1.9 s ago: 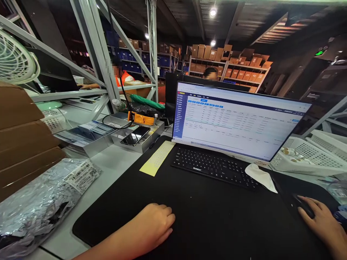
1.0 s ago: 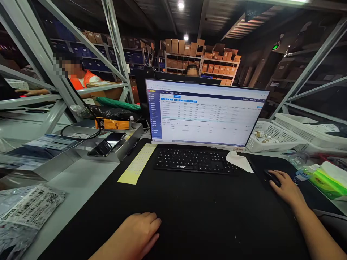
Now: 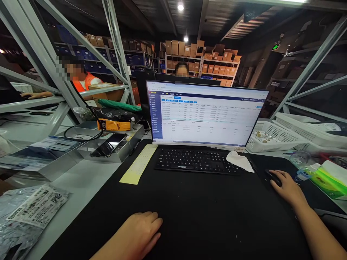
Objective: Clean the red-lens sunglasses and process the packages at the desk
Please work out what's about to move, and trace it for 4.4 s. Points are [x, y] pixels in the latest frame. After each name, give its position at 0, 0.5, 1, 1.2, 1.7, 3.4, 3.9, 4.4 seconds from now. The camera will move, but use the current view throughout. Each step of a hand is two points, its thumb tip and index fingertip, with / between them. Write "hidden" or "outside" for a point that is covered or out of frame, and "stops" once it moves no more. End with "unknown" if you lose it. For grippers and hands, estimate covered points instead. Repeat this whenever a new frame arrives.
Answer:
black computer mouse: [273, 178] [273, 178] [274, 179] [274, 178] [274, 178] [273, 177] [273, 177] [280, 190]
right hand: [271, 179]/[270, 171] [271, 180]/[269, 171] [271, 179]/[270, 171] [271, 180]/[269, 172] [271, 180]/[269, 172] [271, 178]/[271, 170] [271, 178]/[273, 170] [279, 192]/[281, 181]

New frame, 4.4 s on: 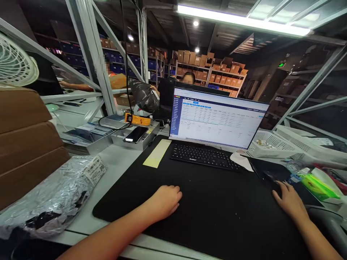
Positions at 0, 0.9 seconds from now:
black computer mouse: [275, 188] [272, 180]
right hand: [274, 189]/[277, 181] [269, 180]/[269, 175]

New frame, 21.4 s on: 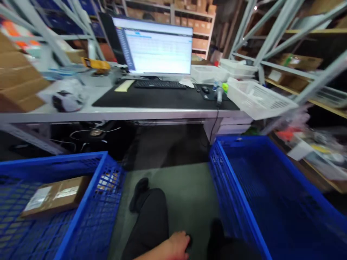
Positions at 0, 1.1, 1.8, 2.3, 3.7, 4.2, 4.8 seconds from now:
left hand: outside/[188, 244] [133, 119]/[137, 120] [131, 93]/[132, 94] [140, 96]/[142, 95] stops

